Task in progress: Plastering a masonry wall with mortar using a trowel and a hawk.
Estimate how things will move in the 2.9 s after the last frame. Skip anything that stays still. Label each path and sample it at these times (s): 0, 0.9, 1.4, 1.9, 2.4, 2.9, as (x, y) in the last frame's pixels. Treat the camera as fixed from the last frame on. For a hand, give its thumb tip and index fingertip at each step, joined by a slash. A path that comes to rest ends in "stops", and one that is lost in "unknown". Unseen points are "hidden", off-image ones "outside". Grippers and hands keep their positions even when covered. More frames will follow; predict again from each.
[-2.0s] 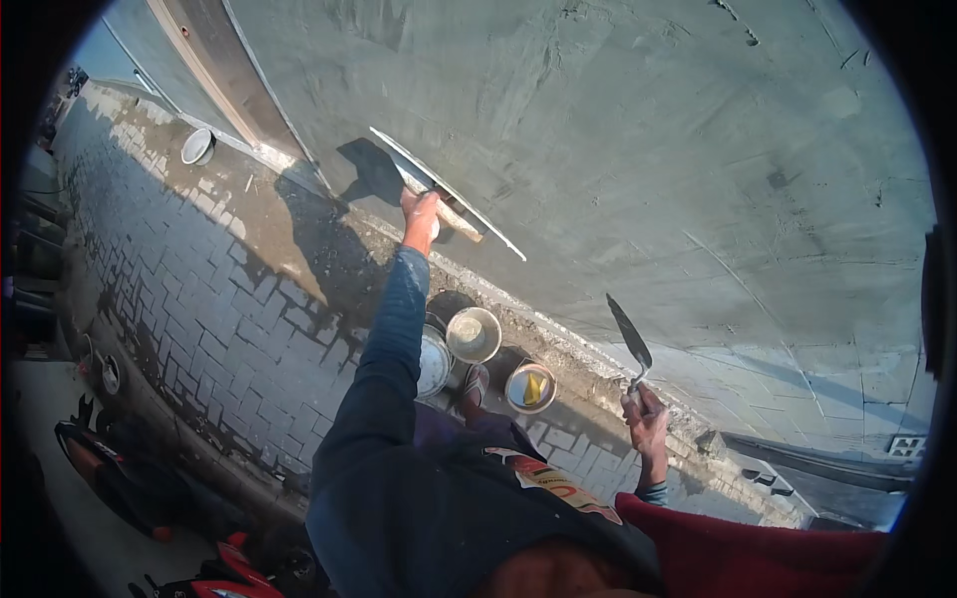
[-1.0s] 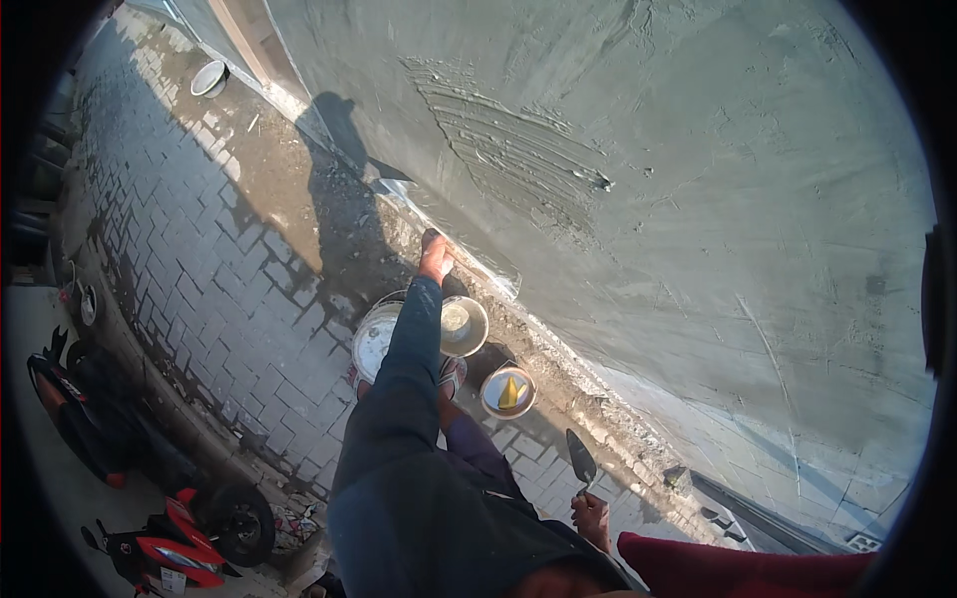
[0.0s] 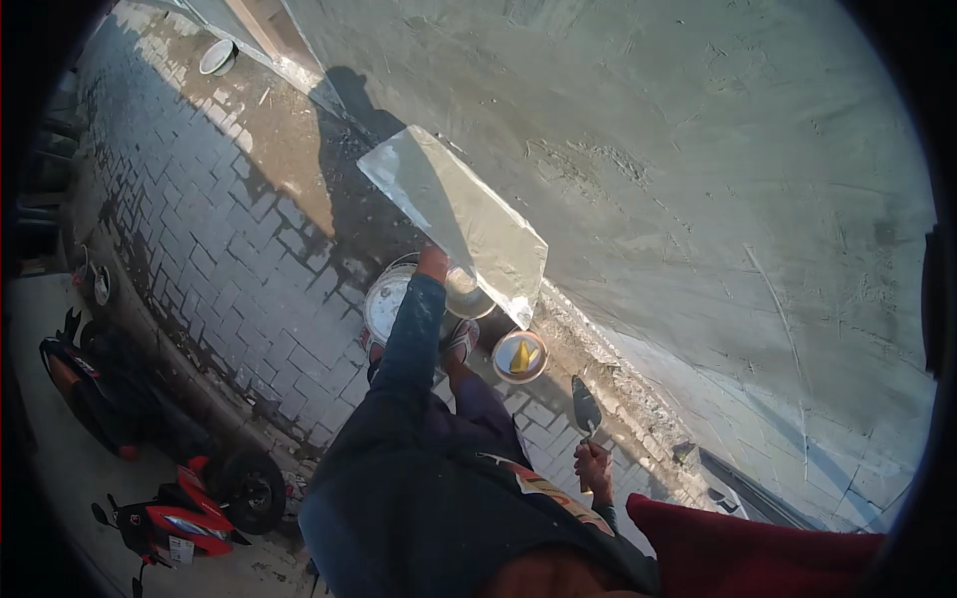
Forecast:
rectangular plastering hawk with wooden handle: (456, 221) (696, 290) (457, 267) (478, 224) (697, 277) (415, 252)
pointed steel trowel: (588, 414) (583, 411) (566, 422) (560, 461) (574, 432) (593, 434)
left hand: (439, 210)/(448, 200) (687, 323)/(690, 273) (462, 253)/(460, 240) (477, 218)/(474, 204) (691, 279)/(693, 242) (384, 268)/(380, 253)
right hand: (580, 442)/(577, 448) (572, 440)/(566, 445) (556, 455)/(552, 457) (551, 485)/(549, 489) (560, 461)/(553, 463) (570, 461)/(564, 458)

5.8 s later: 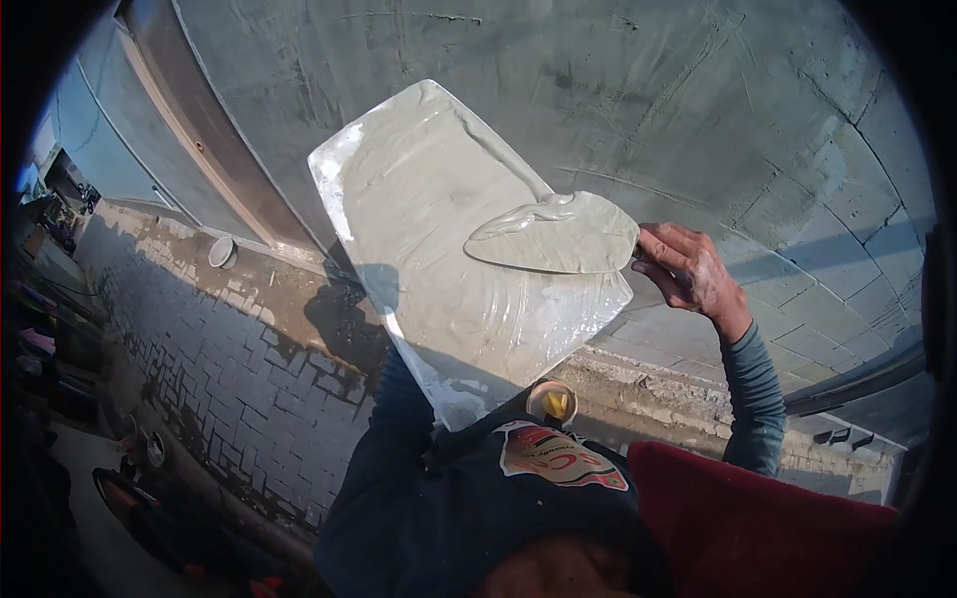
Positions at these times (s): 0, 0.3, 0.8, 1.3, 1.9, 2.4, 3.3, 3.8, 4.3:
rectangular plastering hawk with wooden handle: hidden hidden hidden (485, 158) (526, 178) (490, 206) (499, 223) (492, 198) outside
pointed steel trowel: (568, 236) (522, 139) outside hidden hidden hidden outside (844, 73) (835, 356)
right hand: (644, 265)/(633, 228) (601, 175)/(588, 136) (591, 51)/(590, 18) unknown

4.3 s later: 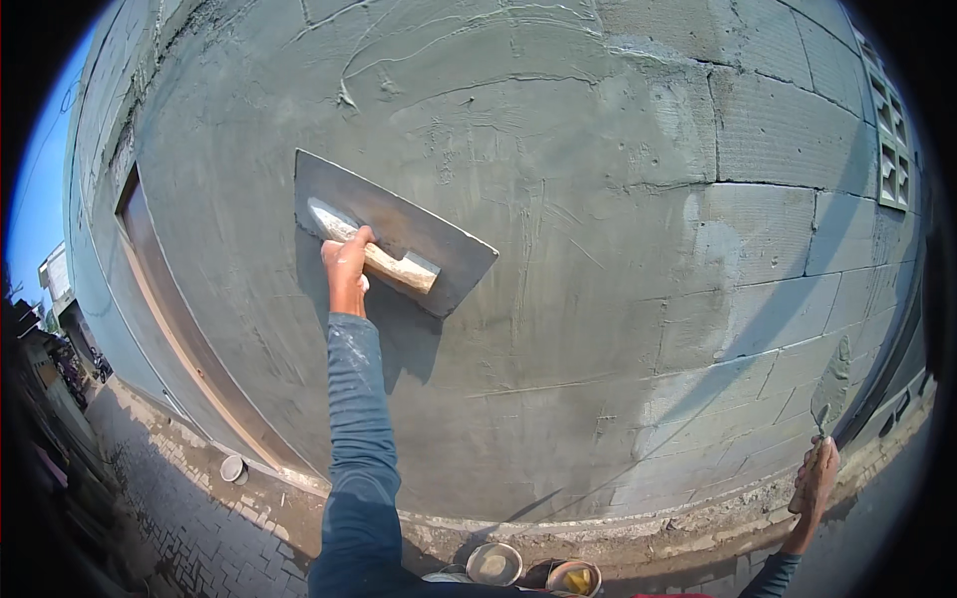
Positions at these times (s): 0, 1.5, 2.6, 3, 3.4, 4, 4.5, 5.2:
rectangular plastering hawk with wooden handle: (392, 235) (497, 402) (515, 478) (516, 464) (517, 258) (552, 415) (593, 480) (563, 483)
pointed steel trowel: (828, 396) (669, 438) (511, 280) (570, 360) (716, 315) (702, 390) (603, 332) (621, 348)
left hand: (371, 228)/(363, 236) (501, 417)/(483, 390) (499, 471)/(502, 468) (505, 457)/(505, 452) (478, 251)/(471, 243) (535, 417)/(526, 398) (558, 479)/(558, 468) (552, 477)/(553, 471)
right hand: (828, 433)/(814, 438) (673, 498)/(665, 490) (554, 307)/(563, 318) (614, 383)/(617, 375) (740, 363)/(731, 356) (744, 401)/(742, 377) (647, 363)/(640, 346) (668, 373)/(665, 366)

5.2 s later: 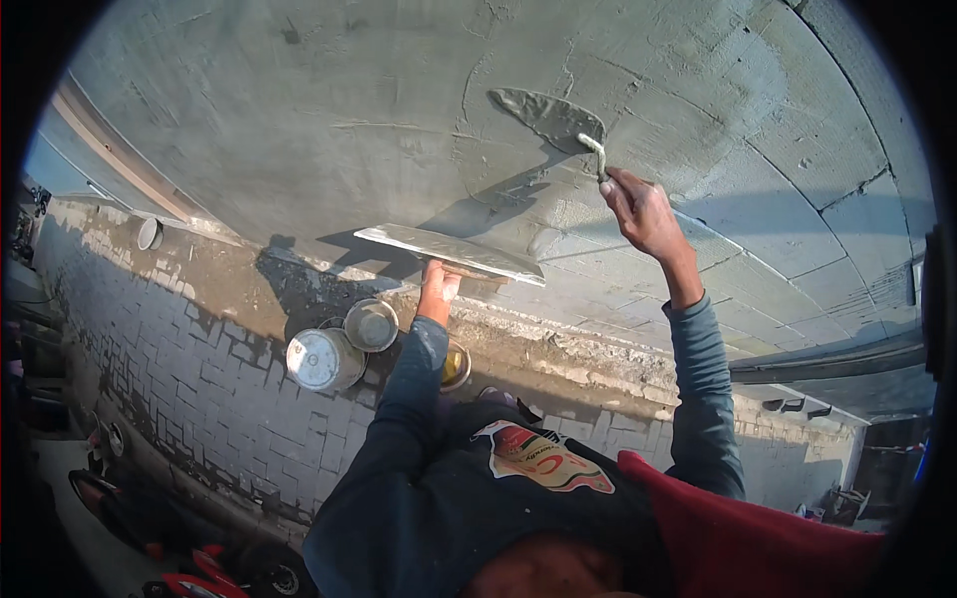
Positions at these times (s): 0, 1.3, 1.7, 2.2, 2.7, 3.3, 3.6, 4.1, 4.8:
rectangular plastering hawk with wooden handle: (452, 256) (401, 267) (323, 270) (384, 246) (383, 154) (309, 183) (379, 263) (320, 266) (294, 302)
pointed steel trowel: (561, 123) (477, 191) (369, 34) (411, 172) (620, 81) (504, 187) (400, 135) (428, 68) (575, 140)
left hand: (441, 245)/(444, 237) (358, 248)/(368, 236) (293, 267)/(305, 256) (366, 239)/(369, 235) (376, 155)/(374, 150) (271, 187)/(277, 173) (323, 240)/(338, 228) (297, 261)/(307, 250) (286, 302)/(284, 287)
right hand: (609, 185)/(609, 175) (565, 219)/(560, 186) (402, 90)/(415, 93) (443, 196)/(453, 191) (620, 181)/(620, 160) (561, 241)/(567, 209) (461, 188)/(462, 160) (449, 141)/(453, 134) (555, 207)/(551, 191)

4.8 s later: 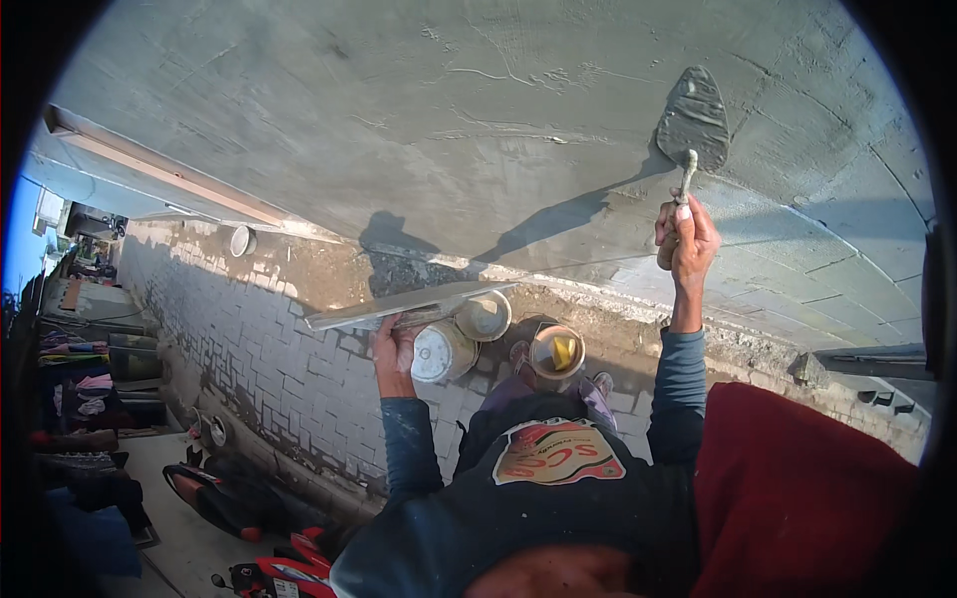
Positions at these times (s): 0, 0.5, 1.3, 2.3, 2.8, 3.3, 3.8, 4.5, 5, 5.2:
rectangular plastering hawk with wooden handle: (407, 306) (473, 292) (398, 260) (430, 140) (769, 154) (482, 216) (387, 283) (370, 252) (426, 211) (396, 170)
pointed steel trowel: (692, 129) (615, 248) (387, 131) (667, 345) (695, 359) (728, 263) (386, 230) (281, 48) (314, 28) outside
left hand: (398, 307)/(395, 291) (485, 313)/(465, 296) (425, 259)/(401, 247) (432, 144)/(415, 123) (755, 183)/(734, 144) (448, 221)/(468, 192) (346, 295)/(358, 272) (344, 257)/(357, 242) (406, 212)/(404, 205) (377, 171)/(374, 165)
right hand: (678, 207)/(672, 187) (645, 301)/(647, 278) (439, 183)/(444, 164) (667, 377)/(666, 387) (691, 392)/(687, 393) (724, 337)/(733, 313) (448, 221)/(428, 198) (315, 84)/(327, 96) (341, 85)/(367, 85) (439, 59)/(459, 53)

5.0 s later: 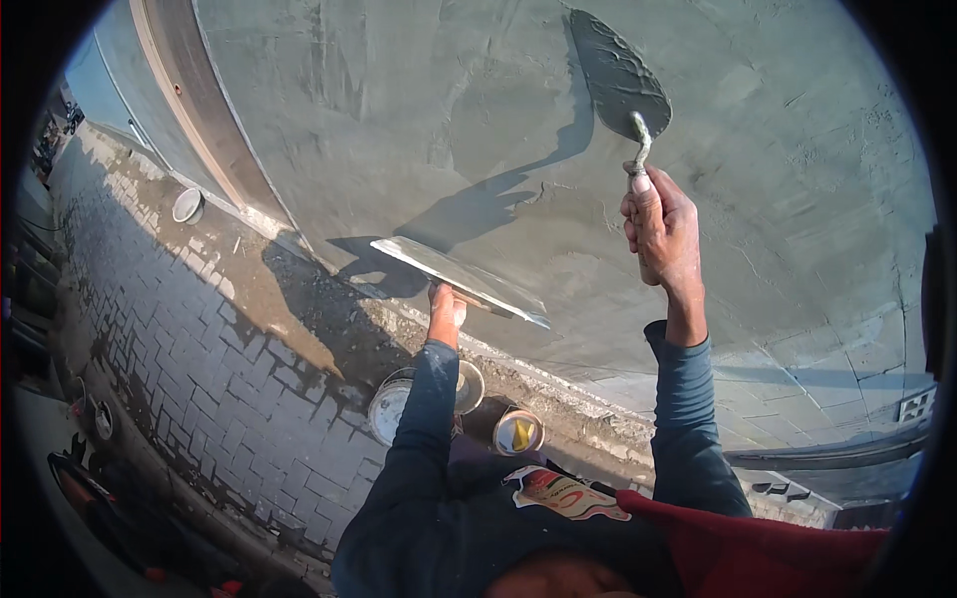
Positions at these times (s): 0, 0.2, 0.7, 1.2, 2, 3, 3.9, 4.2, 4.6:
rectangular plastering hawk with wooden handle: (461, 281) (477, 236) (734, 159) (505, 332) (378, 339) (436, 300) (477, 394) (496, 430) (399, 374)
pointed steel trowel: (627, 87) (752, 164) (837, 235) (640, 329) (607, 209) (618, 244) (587, 322) (513, 224) (590, 152)
left hand: (441, 275)/(435, 264) (459, 227)/(450, 216) (712, 69)/(709, 57) (473, 299)/(478, 281) (344, 331)/(352, 318) (418, 309)/(425, 276) (466, 377)/(493, 367) (504, 419)/(524, 414) (376, 370)/(378, 348)
right hand: (630, 176)/(618, 181) (742, 252)/(723, 234) (794, 329)/(791, 294) (682, 368)/(687, 343) (618, 277)/(611, 266) (656, 314)/(664, 289) (659, 349)/(661, 330) (577, 278)/(576, 254) (593, 224)/(587, 230)

